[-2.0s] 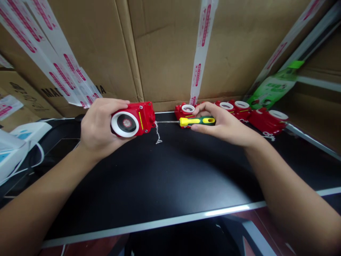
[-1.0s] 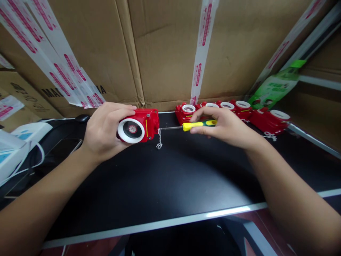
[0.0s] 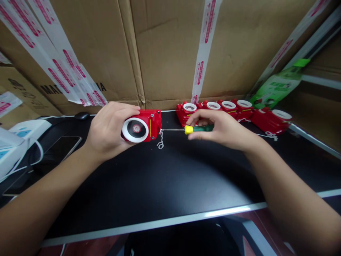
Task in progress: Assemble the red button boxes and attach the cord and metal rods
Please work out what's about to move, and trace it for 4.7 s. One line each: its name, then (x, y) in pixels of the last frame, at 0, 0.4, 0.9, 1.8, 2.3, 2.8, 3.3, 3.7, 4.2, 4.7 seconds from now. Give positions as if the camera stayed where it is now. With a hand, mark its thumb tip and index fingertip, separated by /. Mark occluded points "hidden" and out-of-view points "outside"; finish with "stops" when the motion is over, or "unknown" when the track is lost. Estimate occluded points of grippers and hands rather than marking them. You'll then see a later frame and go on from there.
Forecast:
red button box with white ring: (142, 127) (142, 127) (142, 127) (143, 128) (136, 120) (139, 129) (128, 128) (142, 131) (134, 130) (137, 133)
green and yellow screwdriver: (193, 129) (192, 131) (190, 132) (191, 134) (195, 130) (193, 142) stops
white cord: (161, 141) (161, 141) (161, 141) (159, 142) (154, 139) (155, 142) (159, 144) (163, 129) (188, 126) (183, 127)
left hand: (145, 134)/(141, 113) (145, 134)/(140, 114) (144, 133)/(143, 113) (144, 135)/(145, 114) (144, 133)/(137, 112) (147, 138)/(149, 120) (154, 144)/(155, 145) (146, 135)/(150, 126) (138, 136)/(140, 119) (141, 139)/(145, 125)
right hand: (188, 134)/(191, 129) (186, 141)/(188, 130) (185, 138)/(189, 133) (184, 142)/(187, 131) (189, 133)/(192, 131) (163, 148)/(164, 136) (161, 142)/(163, 146) (172, 126)/(176, 135) (188, 107)/(192, 121) (190, 113)/(191, 123)

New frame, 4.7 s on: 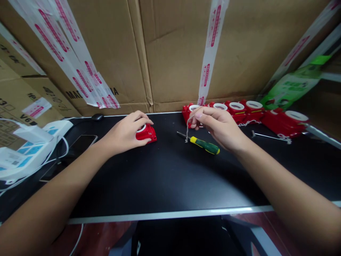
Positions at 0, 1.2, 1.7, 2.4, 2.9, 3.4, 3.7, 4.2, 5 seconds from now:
red button box with white ring: (145, 133) (153, 136) (159, 132) (166, 134) (170, 136) (166, 133) (161, 131) (156, 128) (140, 142)
white cord: (188, 128) (179, 149) (180, 154) (188, 150) (186, 151) (178, 151) (175, 150) (175, 144) (161, 148)
left hand: (149, 139)/(153, 126) (159, 147)/(157, 123) (162, 153)/(156, 111) unknown
right hand: (194, 115)/(195, 125) (177, 145)/(178, 147) (182, 149)/(185, 145) (193, 160)/(189, 154) (184, 158)/(185, 154) (177, 149)/(180, 147) (176, 140)/(178, 142) (180, 126)/(176, 134) (170, 158)/(171, 150)

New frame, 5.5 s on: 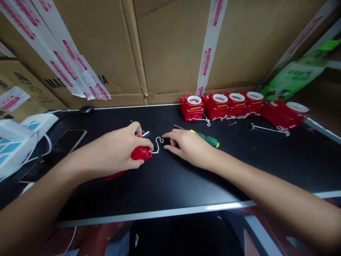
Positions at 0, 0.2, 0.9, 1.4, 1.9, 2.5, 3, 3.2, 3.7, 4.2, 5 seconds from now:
red button box with white ring: (133, 156) (133, 159) (124, 163) stops
white cord: (158, 144) (158, 145) (164, 142) (164, 144) (164, 142) (168, 145) (164, 155) (164, 155) (166, 159) (166, 159) (169, 152)
T-shaped metal rod: (142, 131) (142, 131) (142, 131) (140, 129) (131, 126) (139, 118) (148, 137) (155, 145) (159, 147) stops
left hand: (141, 157)/(152, 153) (141, 160)/(151, 153) (138, 128)/(143, 119) (138, 123)/(136, 124) (129, 130)/(131, 123) (141, 119)/(145, 118) (156, 130)/(159, 128) (161, 135)/(161, 132) (162, 139)/(164, 144) (161, 141)/(162, 145) (161, 138)/(160, 136)
right hand: (165, 148)/(162, 139) (165, 139)/(162, 140) (168, 133)/(171, 134) (169, 131)/(172, 134) (169, 125)/(174, 128) (178, 118)/(180, 133) (167, 134)/(169, 147) (166, 136)/(171, 150) (166, 140)/(170, 153) (164, 143)/(168, 154) (168, 136)/(166, 133)

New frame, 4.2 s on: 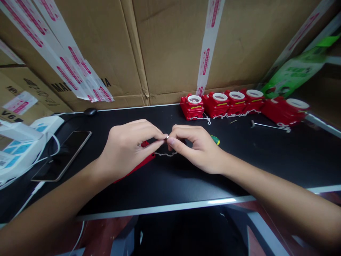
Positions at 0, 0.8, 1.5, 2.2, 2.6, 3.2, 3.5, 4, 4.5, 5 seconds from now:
white cord: (168, 154) (170, 148) (170, 151) (169, 152) (167, 150) (166, 150) (167, 134) (168, 122) (172, 135) (173, 142)
T-shaped metal rod: (164, 141) (161, 144) (161, 144) (165, 142) (160, 146) (163, 147) (169, 149) (173, 146) (172, 148) (175, 153)
left hand: (163, 139)/(164, 142) (162, 137)/(162, 135) (163, 137)/(163, 136) (163, 140)/(164, 142) (164, 137)/(165, 137) (163, 138)/(164, 141) (153, 131)/(153, 132) (157, 124)/(154, 128) (167, 140)/(165, 133) (164, 142)/(174, 140)
right hand: (166, 141)/(170, 151) (169, 134)/(168, 132) (170, 136)/(169, 138) (169, 140)/(168, 141) (169, 140)/(168, 139) (169, 141)/(166, 143) (173, 141)/(174, 139) (172, 127)/(170, 130) (170, 136)/(164, 139) (167, 145)/(173, 155)

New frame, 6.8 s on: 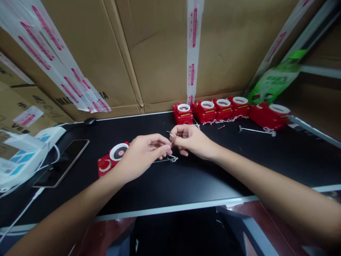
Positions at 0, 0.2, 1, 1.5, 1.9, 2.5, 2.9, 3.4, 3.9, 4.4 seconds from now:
white cord: (173, 154) (171, 153) (170, 153) (170, 150) (170, 153) (169, 158) (171, 160) (172, 156) (171, 156) (169, 151)
T-shaped metal rod: (163, 161) (163, 157) (161, 158) (161, 154) (161, 157) (159, 161) (163, 161) (167, 161) (164, 154) (160, 157)
left hand: (174, 146)/(172, 147) (172, 146)/(169, 148) (171, 144)/(170, 143) (170, 144)/(167, 132) (172, 148)/(164, 139) (172, 148)/(168, 143) (176, 156)/(171, 146) (175, 155)/(175, 153) (172, 147)/(171, 150) (172, 146)/(170, 149)
right hand: (170, 142)/(174, 139) (169, 146)/(172, 144) (171, 143)/(171, 142) (172, 145)/(172, 142) (171, 147)/(171, 142) (170, 152)/(169, 145) (171, 151)/(166, 149) (176, 146)/(173, 147) (175, 147)/(174, 149) (177, 140)/(176, 141)

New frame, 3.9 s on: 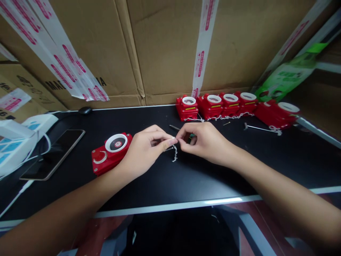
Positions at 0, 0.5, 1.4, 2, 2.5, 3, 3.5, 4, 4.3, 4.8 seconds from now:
T-shaped metal rod: (168, 149) (164, 152) (168, 156) (170, 159) (170, 159) (170, 159) (162, 152) (160, 157) (162, 158) hidden
left hand: (177, 141)/(176, 145) (178, 140)/(175, 144) (176, 136)/(176, 135) (174, 136)/(178, 142) (180, 149)/(177, 152) (180, 155)/(174, 157) (178, 139)/(174, 141) (181, 148)/(177, 148) stops
right hand: (180, 142)/(179, 143) (183, 134)/(182, 136) (180, 141)/(178, 142) (185, 135)/(181, 136) (182, 138)/(180, 139) (184, 140)/(183, 140) (178, 146)/(177, 147) (179, 146)/(183, 151) (179, 145)/(180, 149) (177, 146)/(179, 144)

